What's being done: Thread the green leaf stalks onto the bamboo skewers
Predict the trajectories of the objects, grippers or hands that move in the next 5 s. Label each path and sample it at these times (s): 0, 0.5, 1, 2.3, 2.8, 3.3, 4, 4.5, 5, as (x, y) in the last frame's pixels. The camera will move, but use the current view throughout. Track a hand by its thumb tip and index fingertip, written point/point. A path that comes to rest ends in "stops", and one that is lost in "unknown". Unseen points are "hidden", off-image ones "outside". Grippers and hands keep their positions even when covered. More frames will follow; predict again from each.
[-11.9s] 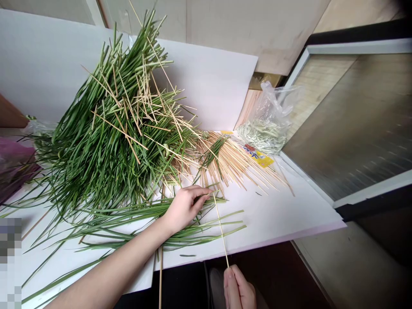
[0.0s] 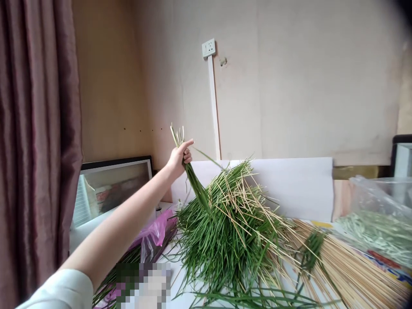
bamboo skewer: hidden hidden hidden (369, 289) outside outside outside outside outside
bunch of green leaf stalks: (196, 185) (221, 196) (252, 256) (242, 291) stops
left hand: (195, 141)/(191, 145) (215, 152)/(211, 169) (301, 273)/(295, 276) (250, 237)/(286, 247) (250, 236)/(284, 247) (302, 299)/(308, 292) (302, 306)/(308, 308) (300, 304)/(304, 304) (296, 305)/(304, 308)

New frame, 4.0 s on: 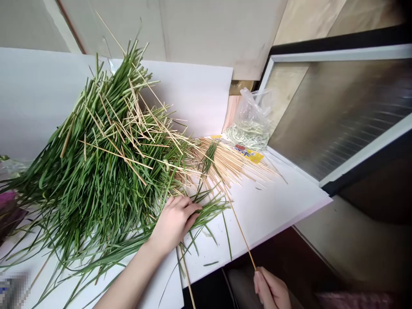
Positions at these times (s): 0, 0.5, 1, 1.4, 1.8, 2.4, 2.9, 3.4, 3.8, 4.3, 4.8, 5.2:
bamboo skewer: (241, 232) (237, 231) (237, 231) (236, 232) (230, 227) (218, 235) stops
left hand: (198, 212)/(201, 209) (196, 211)/(199, 208) (193, 214)/(199, 211) (195, 215)/(197, 215) (192, 203)/(193, 199) (192, 198)/(192, 192) (192, 199)/(192, 193) (192, 199)/(192, 192) (192, 199)/(193, 194) stops
right hand: (258, 268)/(260, 296) (253, 265)/(260, 291) (252, 267)/(258, 292) (252, 267)/(257, 291) (250, 270)/(257, 296) (247, 276)/(259, 302) stops

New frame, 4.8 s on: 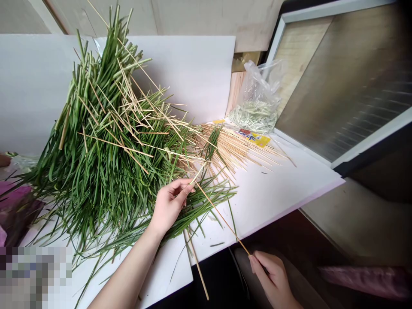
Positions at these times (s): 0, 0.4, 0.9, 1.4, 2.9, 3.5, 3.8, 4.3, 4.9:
green leaf stalk with a pale end: (178, 198) (179, 200) (181, 201) (191, 221) (197, 230) stops
left hand: (195, 185)/(195, 182) (194, 186)/(195, 183) (193, 187)/(197, 187) (214, 211)/(221, 213) (202, 194)/(203, 192) (200, 190)/(201, 188) (200, 191)/(201, 189) (200, 191)/(201, 190) (200, 191)/(202, 193)
right hand: (252, 255)/(263, 279) (252, 254)/(264, 277) (252, 255)/(262, 279) (253, 254)/(262, 277) (246, 261)/(254, 283) (246, 260)/(258, 281) stops

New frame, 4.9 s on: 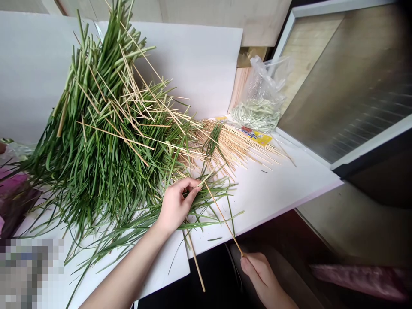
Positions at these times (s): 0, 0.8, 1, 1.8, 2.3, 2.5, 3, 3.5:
green leaf stalk with a pale end: (195, 226) (198, 224) (200, 224) (205, 230) (206, 230) (204, 231) (201, 233) (202, 234)
green leaf stalk: (179, 200) (188, 212) (194, 217) (203, 221) (205, 223) (202, 223) (199, 226) (200, 226)
green leaf stalk: hidden hidden hidden hidden (188, 205) (181, 205) (171, 198) (173, 200)
left hand: (200, 186)/(202, 188) (210, 202)/(212, 205) (215, 212)/(219, 215) (206, 205)/(206, 201) (198, 204)/(199, 203) (198, 197)/(195, 199) (194, 183)/(192, 185) (194, 195)/(198, 187)
right hand: (242, 254)/(254, 274) (243, 254)/(255, 274) (243, 254)/(254, 274) (247, 253)/(258, 275) (247, 255)/(256, 277) (245, 256)/(252, 280) (242, 259)/(247, 279) (241, 258)/(250, 282)

